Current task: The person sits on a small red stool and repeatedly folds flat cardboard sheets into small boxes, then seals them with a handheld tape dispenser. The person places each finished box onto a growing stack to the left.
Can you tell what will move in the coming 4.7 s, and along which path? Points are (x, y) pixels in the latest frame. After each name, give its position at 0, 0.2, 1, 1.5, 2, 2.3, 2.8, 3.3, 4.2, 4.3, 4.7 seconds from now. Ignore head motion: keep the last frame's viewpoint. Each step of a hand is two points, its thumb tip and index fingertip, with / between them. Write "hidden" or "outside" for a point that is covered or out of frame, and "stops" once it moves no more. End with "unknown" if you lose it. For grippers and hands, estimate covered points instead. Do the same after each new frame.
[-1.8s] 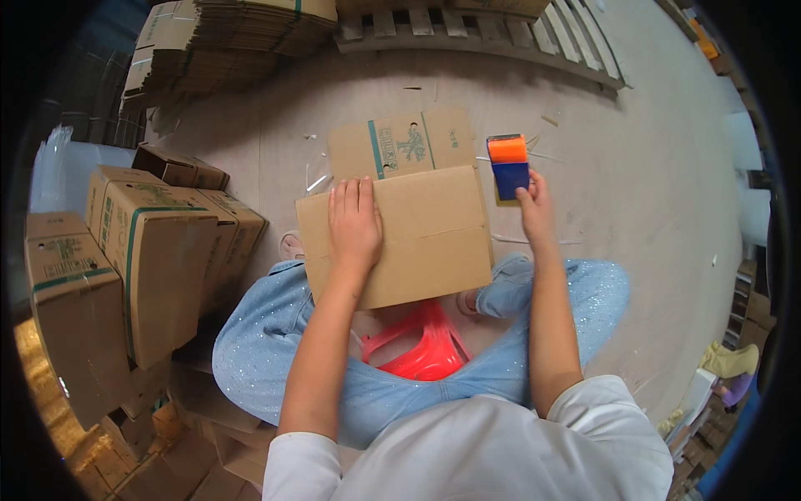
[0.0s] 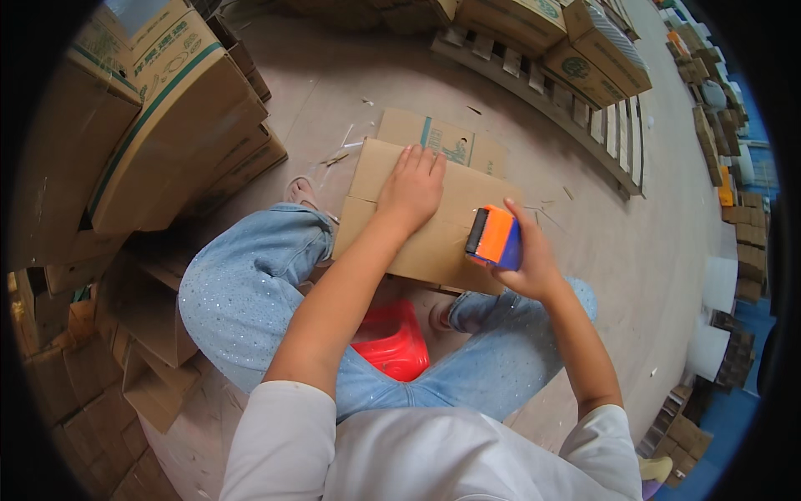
orange and blue tape dispenser: (494, 238) (482, 231) (459, 224) (447, 219) (426, 212) (428, 213) (431, 216) (428, 212) (530, 250) (488, 239) (525, 172)
left hand: (437, 177)/(440, 153) (435, 173)/(436, 148) (430, 203)/(437, 204) (392, 190)/(396, 194) (252, 171)/(257, 172) (293, 186)/(293, 193) (348, 197)/(350, 206) (373, 160)/(377, 136) (409, 181)/(403, 145) (407, 182)/(401, 146) (358, 209)/(350, 198)
right hand: (498, 262)/(506, 200) (493, 252)/(494, 196) (472, 253)/(455, 203) (463, 253)/(445, 204) (440, 236)/(422, 200) (441, 240)/(424, 202) (445, 245)/(425, 205) (439, 239)/(424, 202) (538, 270)/(526, 254) (502, 258)/(497, 247) (519, 195)/(521, 170)

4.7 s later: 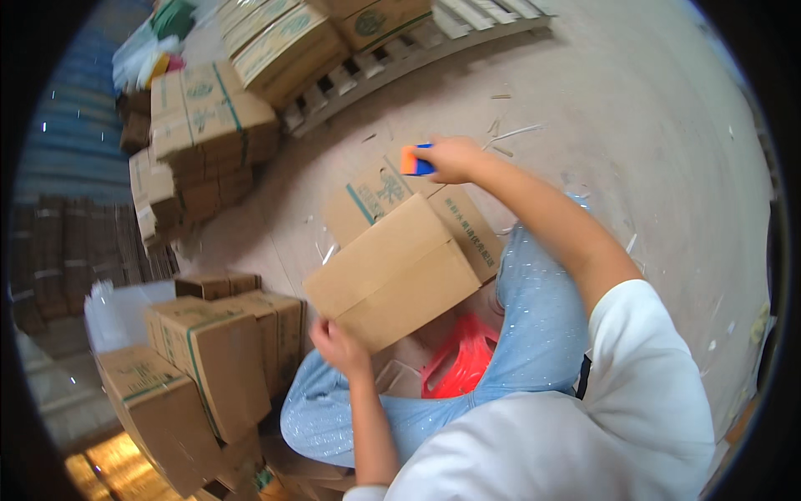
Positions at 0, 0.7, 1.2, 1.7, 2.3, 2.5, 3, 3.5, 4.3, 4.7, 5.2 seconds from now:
orange and blue tape dispenser: (418, 160) (460, 257) (405, 301) (426, 360) (492, 186) (461, 220) (473, 216) (448, 219) (338, 234) (387, 195) (450, 234)
green-printed cardboard box: (393, 273) (385, 284) (381, 283) (381, 283) (381, 283) (381, 283) (399, 276) (348, 254) (346, 391) outside outside
left hand: (335, 325)/(329, 320) (372, 333)/(378, 324) (454, 307)/(448, 290) (383, 356)/(405, 344) (312, 340)/(317, 338) (349, 318)/(354, 317) (354, 298)/(359, 301) (298, 325)/(304, 289) (349, 418)/(358, 413) outside outside
right hand: (433, 182)/(416, 161) (480, 275)/(451, 248) (426, 316)/(395, 290) (464, 361)/(417, 363) (517, 198)/(482, 198) (485, 219)/(460, 223) (454, 234)/(448, 227) (419, 193)/(418, 172) (355, 241)/(322, 192) (392, 194)/(372, 145) (445, 239)/(434, 202)

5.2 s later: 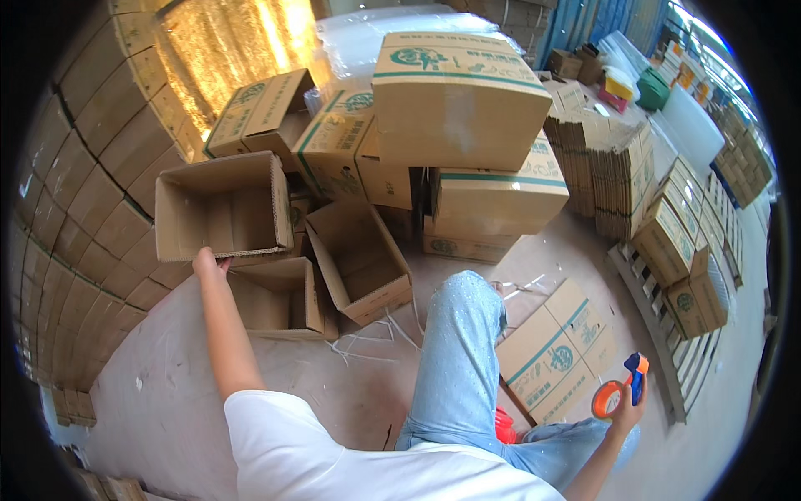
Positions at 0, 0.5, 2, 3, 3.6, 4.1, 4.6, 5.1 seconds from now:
orange and blue tape dispenser: (623, 387) (611, 393) (601, 402) stops
green-printed cardboard box: (223, 208) (248, 213) stops
green-printed cardboard box: (557, 353) (557, 353) (606, 345) (583, 350) (582, 354) (590, 350) (579, 357) (576, 360)
left hand: (210, 246)/(211, 245) (446, 245)/(449, 238) (577, 374)/(571, 362) (538, 332)/(529, 330) (562, 365)/(552, 350) (586, 355)/(582, 346) (565, 300)/(560, 289) (568, 288)/(569, 292)
right hand: (630, 386)/(644, 374) (611, 388)/(630, 386) (640, 320)/(639, 325) (625, 377)/(627, 371) (579, 389)/(600, 370) (629, 361)/(630, 356) (589, 361)/(607, 349) (591, 360)/(608, 347)

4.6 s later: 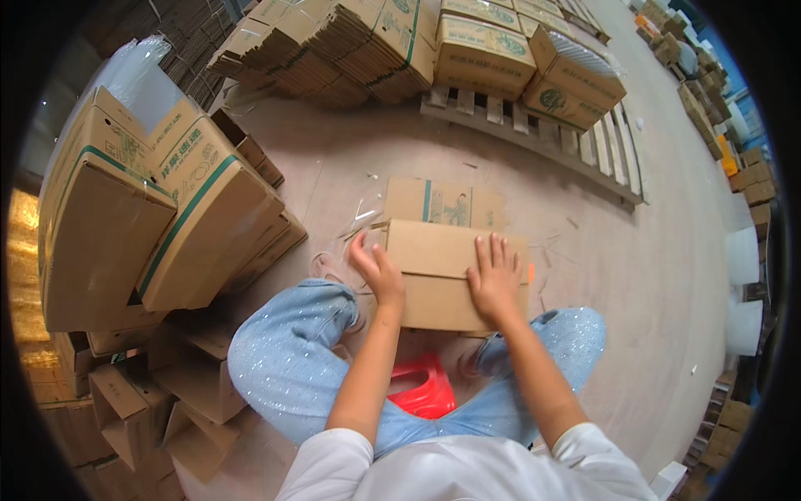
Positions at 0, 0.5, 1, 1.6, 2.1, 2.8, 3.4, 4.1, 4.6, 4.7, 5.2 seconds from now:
orange and blue tape dispenser: (531, 272) (531, 272) (531, 272) (531, 272) (531, 272) (531, 272) (520, 268) (516, 281) (497, 274) (491, 272) (479, 272)
left hand: (375, 242)/(362, 233) (381, 211)/(386, 213) (381, 213)/(381, 220) (387, 245)/(368, 233) (382, 245)/(378, 239) (410, 251)/(412, 222) (419, 255)/(423, 225) (432, 244)/(430, 218) (462, 255)/(467, 254) (456, 254)/(464, 254) (450, 264)/(455, 263)
right hand: (466, 273)/(479, 242) (468, 269)/(480, 239) (464, 267)/(476, 236) (466, 265)/(482, 235) (498, 267)/(529, 257) (493, 283)/(518, 266) (521, 278)/(531, 269) (515, 303)/(522, 261) (505, 292)/(504, 256) (503, 292)/(501, 255) (491, 294)/(483, 242)

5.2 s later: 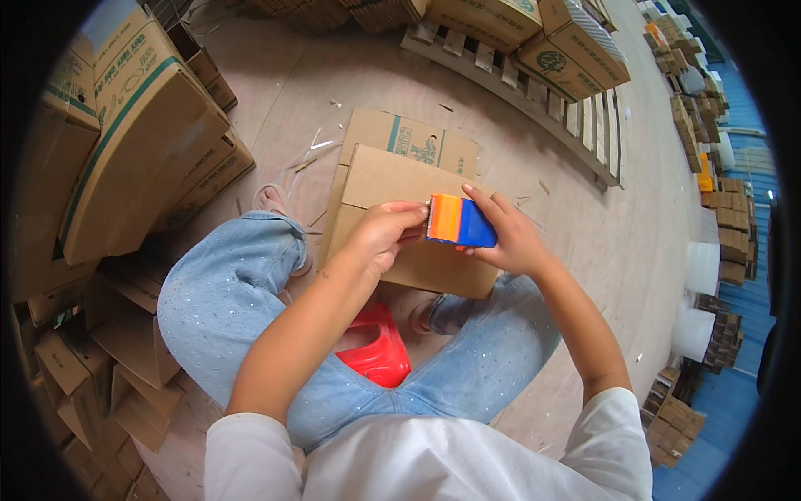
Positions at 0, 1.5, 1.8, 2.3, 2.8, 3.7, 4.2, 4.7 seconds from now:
orange and blue tape dispenser: (461, 222) (441, 226) (494, 240) (466, 265) (487, 181) (445, 276) (501, 239) (459, 218)
green-printed cardboard box: (413, 223) (431, 228) (434, 226) (409, 238) (399, 206) (422, 215) (422, 215) (407, 226)
left hand: (425, 208)/(430, 208) (393, 176)/(392, 150) (422, 200)/(424, 163) (394, 221)/(396, 178) (361, 239)/(358, 242) (390, 251)/(402, 253) (280, 206)/(288, 208) (335, 214)/(346, 234)
right hand: (469, 250)/(469, 189) (450, 254)/(432, 225) (505, 269)/(487, 243) (435, 255)/(436, 251) (483, 199)/(478, 182) (462, 303)/(435, 272) (514, 259)/(495, 240) (453, 230)/(454, 225)

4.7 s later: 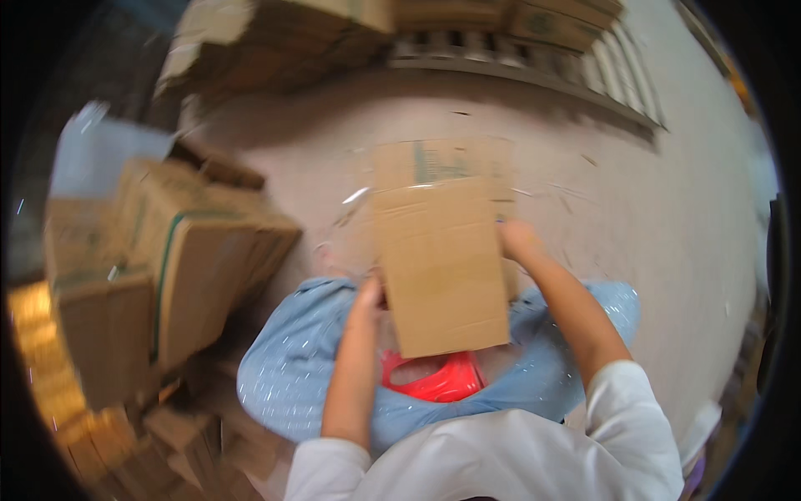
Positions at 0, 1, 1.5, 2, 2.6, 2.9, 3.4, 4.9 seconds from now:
orange and blue tape dispenser: (503, 228) outside (137, 459) (556, 229) (559, 224) (548, 230) stops
green-printed cardboard box: (441, 267) outside (199, 496) (187, 445) (189, 407) stops
green-printed flat cardboard sheet: (444, 163) (444, 163) (444, 163) (444, 163) (444, 228) (445, 229) (470, 203) (648, 208)
white plastic strap: hidden hidden hidden hidden hidden hidden (366, 267) (424, 259)
left hand: (382, 260)/(399, 273) outside (231, 500)/outside (216, 430)/(235, 433) (386, 266)/(372, 262) (375, 255)/(376, 263) (404, 265)/(415, 264) (390, 273)/(390, 273)
right hand: (500, 243)/(500, 237) outside (162, 450)/(130, 447) (546, 215)/(567, 192) (532, 248)/(546, 227) (519, 240)/(515, 252) (564, 209)/(550, 220) (691, 286)/(680, 277)

